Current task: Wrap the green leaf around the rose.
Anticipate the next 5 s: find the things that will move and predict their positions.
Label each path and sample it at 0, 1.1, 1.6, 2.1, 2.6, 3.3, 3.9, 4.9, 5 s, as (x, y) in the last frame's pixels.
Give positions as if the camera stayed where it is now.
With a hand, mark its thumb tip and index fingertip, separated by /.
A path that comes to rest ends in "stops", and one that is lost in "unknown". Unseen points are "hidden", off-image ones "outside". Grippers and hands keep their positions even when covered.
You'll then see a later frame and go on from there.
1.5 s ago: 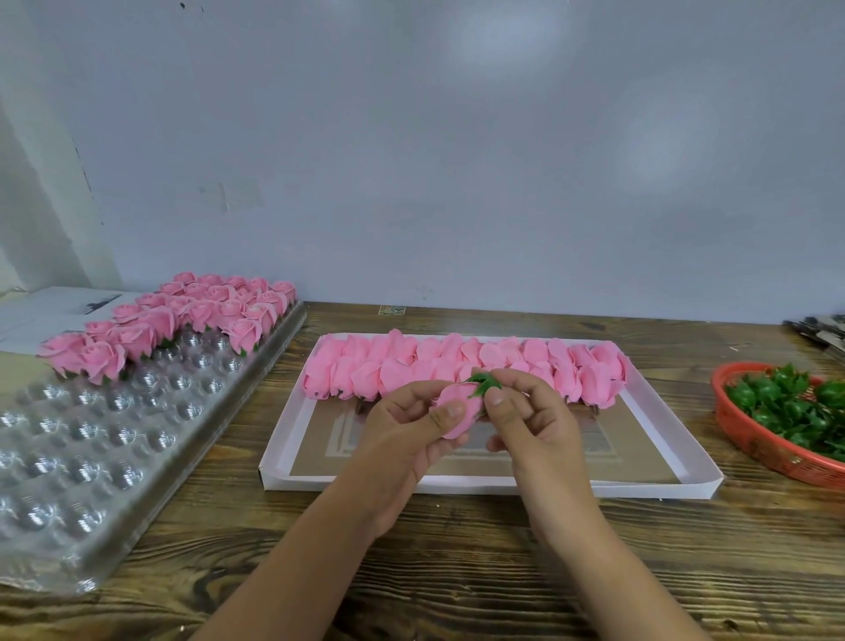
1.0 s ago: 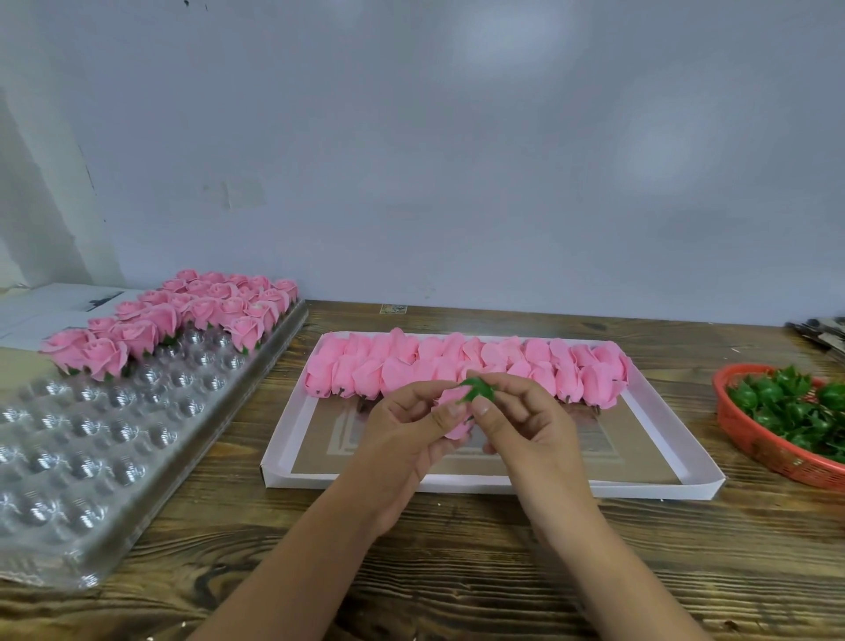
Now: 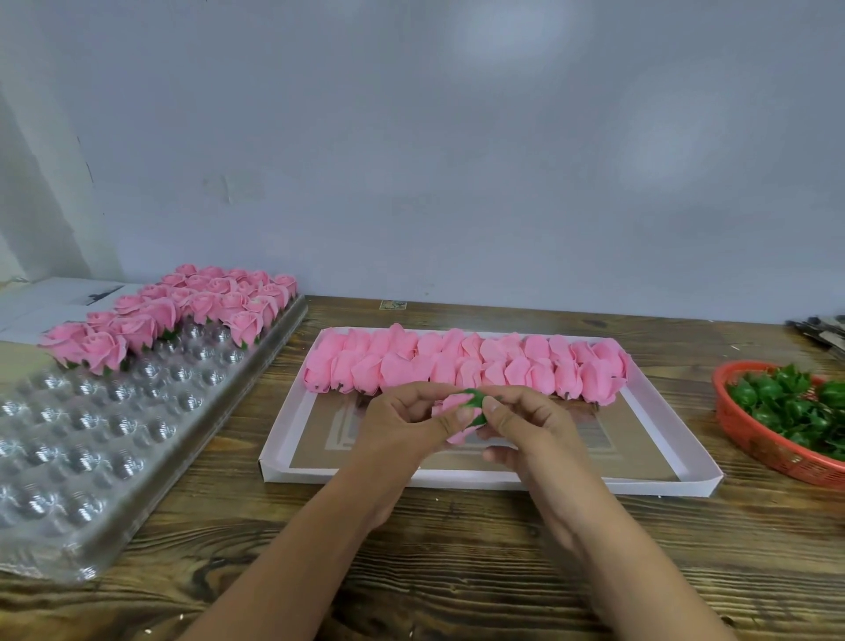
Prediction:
pink foam rose: (458, 414) (477, 394) (456, 418) (453, 427) (476, 419) (476, 417) (473, 433) stops
green leaf calyx: (477, 403) (483, 424) hidden hidden hidden hidden hidden hidden hidden
left hand: (476, 412)/(473, 388) (482, 409)/(467, 367) (498, 436)/(491, 398) (498, 425)/(498, 407) (519, 449)/(501, 377) (512, 435)/(504, 403) (504, 432)/(506, 390) (508, 440)/(505, 396) (509, 445)/(506, 393)
right hand: (483, 405)/(472, 395) (452, 419)/(452, 403) (450, 449)/(437, 444) (435, 460)/(456, 423) (455, 443)/(487, 434) (455, 434)/(491, 434) (448, 441)/(483, 436) (462, 443)/(493, 439) (462, 444)/(493, 438)

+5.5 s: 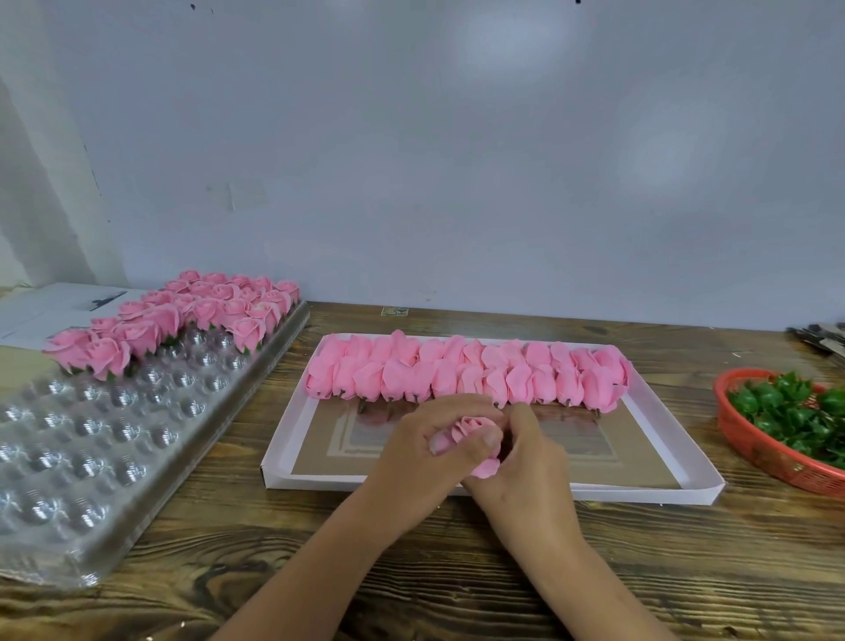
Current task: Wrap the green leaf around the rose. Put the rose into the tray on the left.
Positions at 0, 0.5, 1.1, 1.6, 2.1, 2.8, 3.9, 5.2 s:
pink foam rose: (473, 440) (484, 438) (497, 406) (477, 397) (466, 389) (451, 396) (204, 311) (218, 324)
left hand: (498, 429)/(506, 407) (480, 403)/(499, 391) (498, 438)/(493, 378) (480, 410)/(482, 394) (476, 411)/(476, 390) (473, 421)/(473, 395) (223, 328)/(201, 331) (234, 339)/(206, 337)
right hand: (449, 449)/(486, 444) (445, 451)/(486, 444) (464, 428)/(490, 410) (454, 422)/(456, 404) (471, 418)/(459, 401) (472, 418)/(457, 403) (487, 428)/(478, 394) (486, 435)/(470, 399)

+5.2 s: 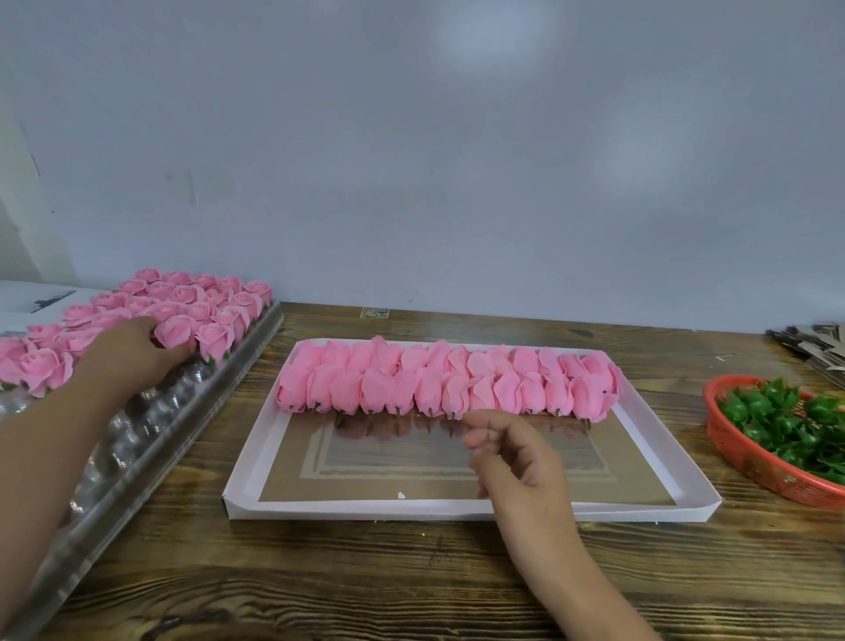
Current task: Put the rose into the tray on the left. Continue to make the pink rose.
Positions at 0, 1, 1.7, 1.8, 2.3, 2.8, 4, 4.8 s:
pink foam rose: (176, 332) (167, 345) (169, 347) (169, 346) (163, 351) stops
pink foam rose: (590, 398) (590, 398) (590, 398) (590, 398) (590, 398) (590, 398) (587, 384) (526, 404)
left hand: (196, 346)/(164, 343) (183, 362)/(158, 361) (187, 363)/(155, 369) (186, 365)/(154, 380) (122, 341)/(117, 331) (472, 492)/(444, 522) (457, 489)/(434, 517) (476, 446)/(481, 440)
right hand: (476, 457)/(459, 418) (477, 455)/(462, 424) (476, 449)/(464, 416) (475, 446)/(466, 416) (475, 450)/(459, 427) (483, 438)/(476, 431) (585, 409)/(585, 426) (523, 432)/(515, 423)

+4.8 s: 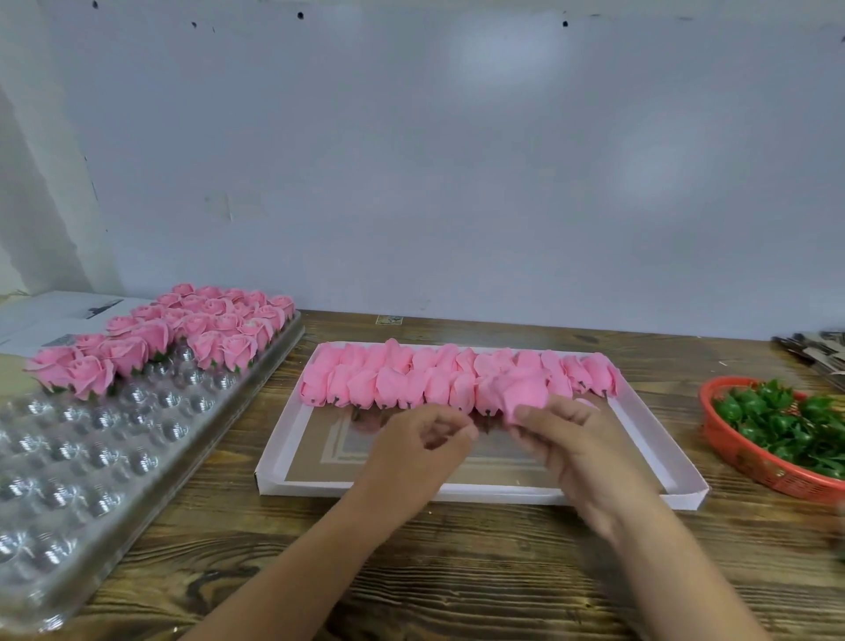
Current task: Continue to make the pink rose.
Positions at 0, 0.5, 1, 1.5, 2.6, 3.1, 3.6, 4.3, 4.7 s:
pink foam rose: (520, 394) (484, 408) (471, 413) (471, 437) (425, 429) (419, 433) (430, 444) (447, 456) (453, 465)
left hand: (476, 431)/(481, 425) (497, 422)/(504, 400) (489, 431)/(474, 399) (493, 464)/(493, 444) (475, 420)/(490, 427) (467, 404)/(483, 433) (466, 406)/(482, 439) (464, 422)/(459, 450) (445, 416)/(450, 460)
right hand: (518, 418)/(511, 410) (480, 426)/(468, 403) (461, 442)/(453, 419) (472, 461)/(433, 443) (431, 465)/(428, 437) (425, 452)/(419, 459) (444, 441)/(417, 469) (461, 430)/(460, 495) (457, 441)/(461, 509)

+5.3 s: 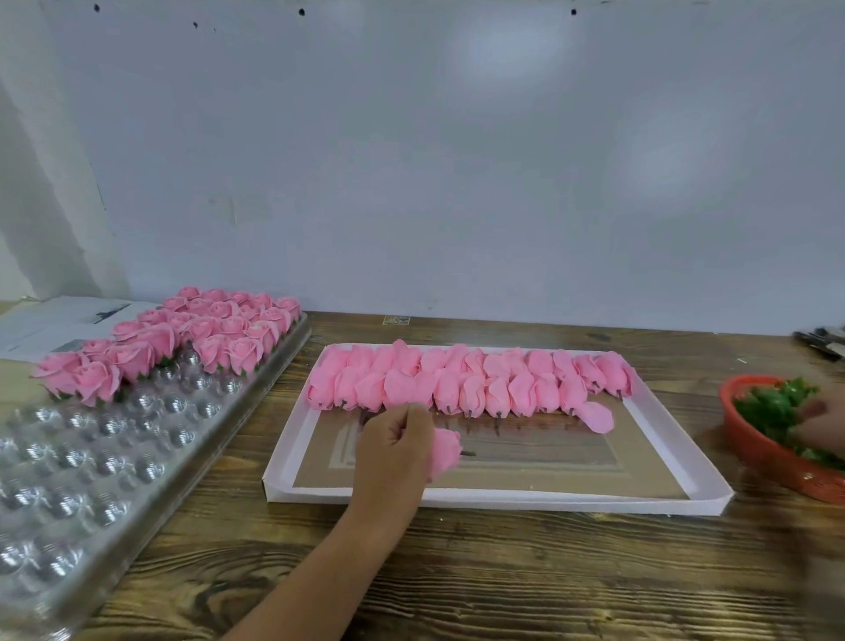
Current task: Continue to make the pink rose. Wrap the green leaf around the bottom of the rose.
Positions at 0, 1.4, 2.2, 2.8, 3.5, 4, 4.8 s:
green leaf calyx: hidden hidden (615, 400) (482, 436) (454, 444) stops

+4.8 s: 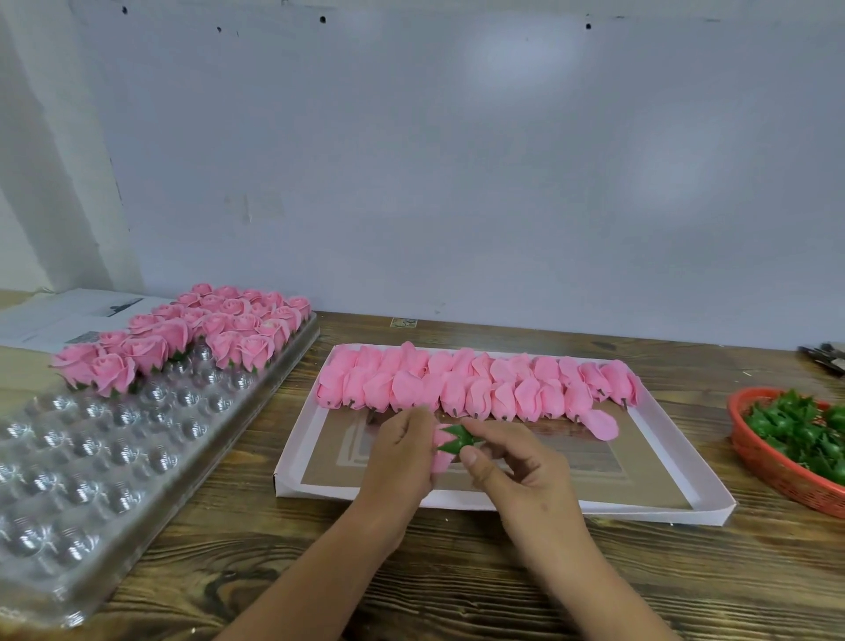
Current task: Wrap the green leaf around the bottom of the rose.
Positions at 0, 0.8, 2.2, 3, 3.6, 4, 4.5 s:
pink foam rose: (441, 447) (443, 462) (468, 450) (473, 447) (461, 459) (488, 433) (463, 450)
green leaf calyx: (459, 441) (458, 458) hidden hidden hidden (490, 462) hidden
left hand: (427, 410)/(449, 431) (431, 412)/(441, 454) (510, 458)/(494, 415) (507, 456)/(506, 417) (501, 455)/(513, 447) (522, 473)/(504, 415) (509, 465)/(495, 406)
right hand: (461, 457)/(459, 426) (465, 461)/(462, 450) (453, 482)/(435, 464) (458, 474)/(444, 451) (449, 498)/(460, 458) (469, 470)/(485, 455) (454, 480)/(460, 451)

